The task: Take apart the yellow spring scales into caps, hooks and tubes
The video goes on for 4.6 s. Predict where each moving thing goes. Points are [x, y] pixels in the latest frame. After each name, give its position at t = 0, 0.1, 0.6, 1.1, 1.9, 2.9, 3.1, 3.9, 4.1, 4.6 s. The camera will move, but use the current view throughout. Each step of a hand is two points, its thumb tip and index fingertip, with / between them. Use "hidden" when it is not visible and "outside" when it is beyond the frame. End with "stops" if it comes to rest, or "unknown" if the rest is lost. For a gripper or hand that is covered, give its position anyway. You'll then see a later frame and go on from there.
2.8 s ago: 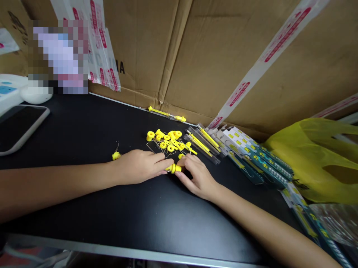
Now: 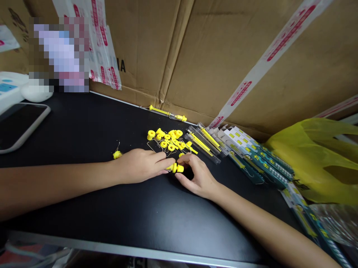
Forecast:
small yellow adjusting nut: [180, 169] [180, 168] [182, 170] [189, 160] hidden hidden hidden hidden hidden hidden
yellow cylindrical end cap: [173, 167] [173, 168] [173, 168] [172, 169] [172, 176] [172, 169] [175, 165] [174, 162] [174, 165] [172, 166]
metal wire handle loop: hidden hidden hidden hidden hidden [162, 174] [163, 173] [169, 173] [170, 173] hidden
left hand: [167, 171]/[171, 162] [167, 170]/[171, 162] [167, 171]/[172, 162] [166, 171]/[172, 163] [164, 177]/[170, 170] [162, 171]/[169, 161] [163, 167]/[172, 157] [160, 159]/[170, 155] [161, 163]/[171, 156] [166, 167]/[170, 156]
right hand: [177, 172]/[179, 167] [178, 170]/[178, 168] [179, 173]/[182, 171] [185, 160]/[189, 165] [151, 147]/[157, 145] [170, 173]/[173, 168] [173, 170]/[175, 162] [170, 174]/[174, 178] [168, 179]/[170, 182] [172, 176]/[171, 176]

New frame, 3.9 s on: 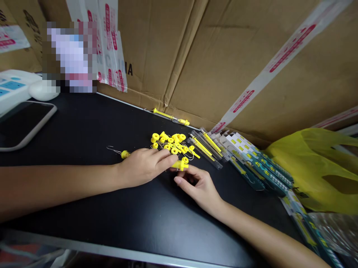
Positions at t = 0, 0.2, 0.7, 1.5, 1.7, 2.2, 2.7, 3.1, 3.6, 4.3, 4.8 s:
yellow spring scale with clear tube: [152, 160] [152, 161] [150, 162] [149, 167] [150, 166] [152, 171] [153, 172] [152, 172] [153, 169] [151, 165] [152, 165]
yellow cylindrical end cap: [178, 165] [178, 169] [177, 169] [177, 176] [176, 176] [176, 185] [176, 188] [177, 186] [178, 179] [181, 172] [180, 172]
metal wire handle loop: [174, 176] [175, 176] hidden hidden hidden [173, 191] [173, 194] [178, 195] [180, 190] [180, 182] [181, 184]
left hand: [165, 162]/[174, 158] [166, 166]/[176, 160] [171, 170]/[175, 159] [170, 176]/[172, 167] [169, 175]/[170, 169] [169, 184]/[167, 177] [171, 185]/[164, 180] [171, 183]/[164, 178] [173, 178]/[169, 172] [174, 173]/[170, 167] [175, 174]/[172, 168]
right hand: [174, 178]/[178, 181] [173, 182]/[175, 186] [176, 179]/[176, 179] [176, 185]/[177, 187] [176, 185]/[178, 185] [179, 183]/[175, 177] [182, 186]/[174, 182] [181, 181]/[175, 180] [182, 176]/[176, 173] [182, 170]/[175, 167] [182, 171]/[176, 170]

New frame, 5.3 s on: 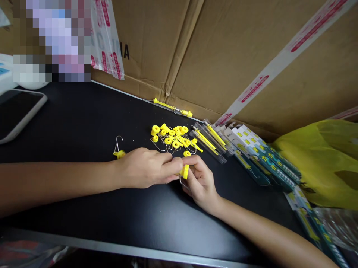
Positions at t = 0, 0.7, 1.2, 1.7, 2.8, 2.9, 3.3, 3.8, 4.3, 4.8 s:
yellow spring scale with clear tube: [151, 163] [150, 158] [148, 157] [146, 157] [148, 161] [149, 162] [147, 162] [148, 160] [153, 164] [152, 162]
yellow cylindrical end cap: [184, 171] [180, 167] [178, 165] [179, 161] [180, 166] [181, 165] [180, 166] [180, 167] [185, 172] [186, 168]
metal wire handle loop: [184, 185] [181, 182] [180, 180] [177, 169] hidden hidden hidden [170, 182] [182, 184] [185, 183]
left hand: [175, 174]/[178, 163] [177, 167]/[171, 159] [174, 167]/[170, 158] [172, 162]/[167, 157] [171, 167]/[165, 163] [173, 167]/[166, 163] [171, 168]/[166, 163] [173, 169]/[168, 162] [180, 174]/[174, 167] [180, 172]/[174, 164]
right hand: [184, 169]/[179, 168] [181, 166]/[178, 166] [180, 168]/[178, 164] [175, 174]/[172, 179] [177, 174]/[178, 182] [179, 173]/[179, 183] [176, 176]/[180, 187] [183, 171]/[181, 164] [184, 172]/[182, 168] [187, 169]/[182, 165]

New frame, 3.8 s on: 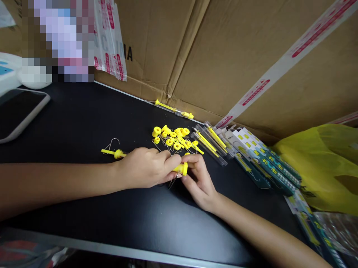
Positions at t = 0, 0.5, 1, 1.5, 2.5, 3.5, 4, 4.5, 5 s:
yellow spring scale with clear tube: [149, 162] [154, 165] [154, 163] [150, 162] [144, 152] [144, 150] [148, 157] stops
yellow cylindrical end cap: [181, 169] [187, 174] [188, 169] [182, 166] [174, 155] [172, 153] [175, 164] [179, 166] [188, 165]
metal wire handle loop: [171, 184] [184, 186] [187, 185] [184, 181] [182, 168] [179, 163] [181, 153] stops
left hand: [175, 170]/[169, 163] [182, 176]/[175, 168] [182, 173]/[176, 165] [177, 169]/[173, 163] [167, 160]/[164, 154] [165, 155]/[164, 150] [167, 164]/[165, 160] stops
right hand: [184, 173]/[183, 165] [186, 174]/[184, 170] [188, 170]/[184, 167] [183, 167]/[178, 163] [182, 160]/[182, 157] [185, 157]/[184, 152] [176, 176]/[178, 159] [180, 172]/[183, 165] [191, 164]/[190, 161]

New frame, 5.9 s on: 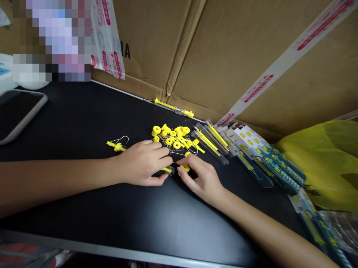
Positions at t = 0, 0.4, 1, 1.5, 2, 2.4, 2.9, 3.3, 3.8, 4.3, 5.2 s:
yellow cylindrical end cap: [184, 169] [191, 163] [189, 165] [183, 168] [180, 169] [180, 168] [184, 167] [184, 166] [184, 165] [187, 156] [184, 154]
left hand: [166, 172]/[162, 165] [168, 171]/[172, 173] [170, 181]/[174, 180] [173, 217]/[167, 197] [174, 217]/[166, 196] [174, 217]/[167, 198] [180, 176]/[172, 165] [175, 169]/[173, 166] [172, 166]/[170, 166] [163, 150]/[160, 151] [165, 160]/[156, 159]
right hand: [182, 168]/[180, 166] [193, 152]/[191, 158] [192, 158]/[192, 160] [186, 160]/[187, 162] [183, 162]/[185, 162] [182, 162]/[185, 162] [187, 163]/[189, 163] [186, 164]/[190, 163] [184, 167]/[190, 164] [187, 157]/[193, 151] [183, 158]/[187, 149]

